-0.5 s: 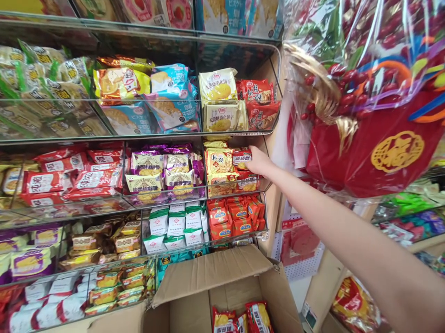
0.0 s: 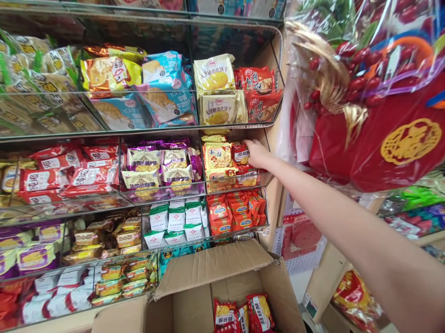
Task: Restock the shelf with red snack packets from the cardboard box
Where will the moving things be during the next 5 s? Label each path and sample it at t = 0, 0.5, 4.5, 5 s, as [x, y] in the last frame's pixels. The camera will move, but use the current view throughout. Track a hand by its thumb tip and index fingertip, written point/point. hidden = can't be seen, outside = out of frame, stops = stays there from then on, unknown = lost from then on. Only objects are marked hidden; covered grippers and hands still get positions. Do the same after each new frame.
right hand: [250, 159]/[242, 143] [238, 157]/[236, 149] [234, 214]/[227, 207] unknown

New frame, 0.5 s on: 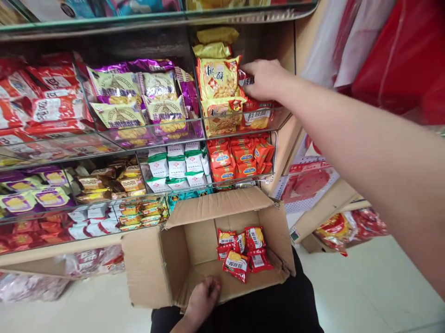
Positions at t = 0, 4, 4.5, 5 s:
red snack packet: [236, 265] hidden hidden [240, 250]
right hand: [242, 87]/[240, 76] [233, 153]/[225, 147] unknown

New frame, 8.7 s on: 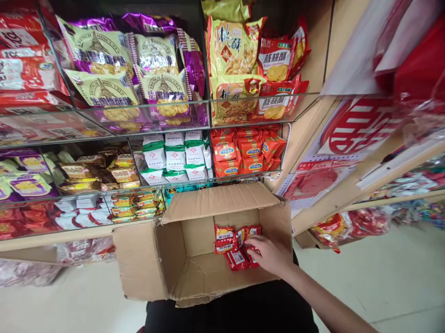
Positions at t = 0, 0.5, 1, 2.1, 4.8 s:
red snack packet: [253, 253] [238, 240] [225, 267] [229, 222] [272, 53]
right hand: [250, 247]/[243, 243] [241, 244]/[232, 241] [232, 245]/[233, 250] [247, 239]/[240, 226] [263, 119]/[254, 117]

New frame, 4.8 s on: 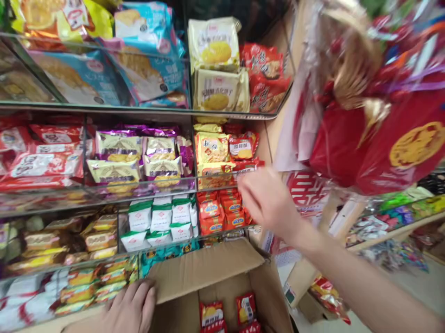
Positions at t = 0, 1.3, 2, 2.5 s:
red snack packet: [245, 308] outside outside [216, 298]
right hand: [239, 199]/[233, 195] [235, 312]/[232, 312] [230, 313]/[227, 325] [238, 306]/[222, 291]

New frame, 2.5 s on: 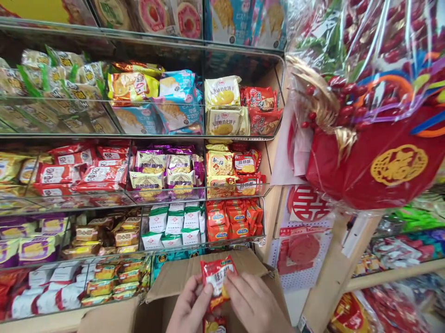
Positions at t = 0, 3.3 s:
red snack packet: [218, 278] [250, 166]
left hand: [211, 285]/[213, 281] outside/[219, 316]
right hand: [237, 296]/[225, 282] outside

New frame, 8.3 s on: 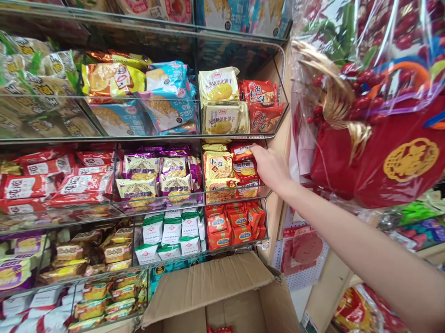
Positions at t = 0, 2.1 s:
red snack packet: [243, 152] [245, 162]

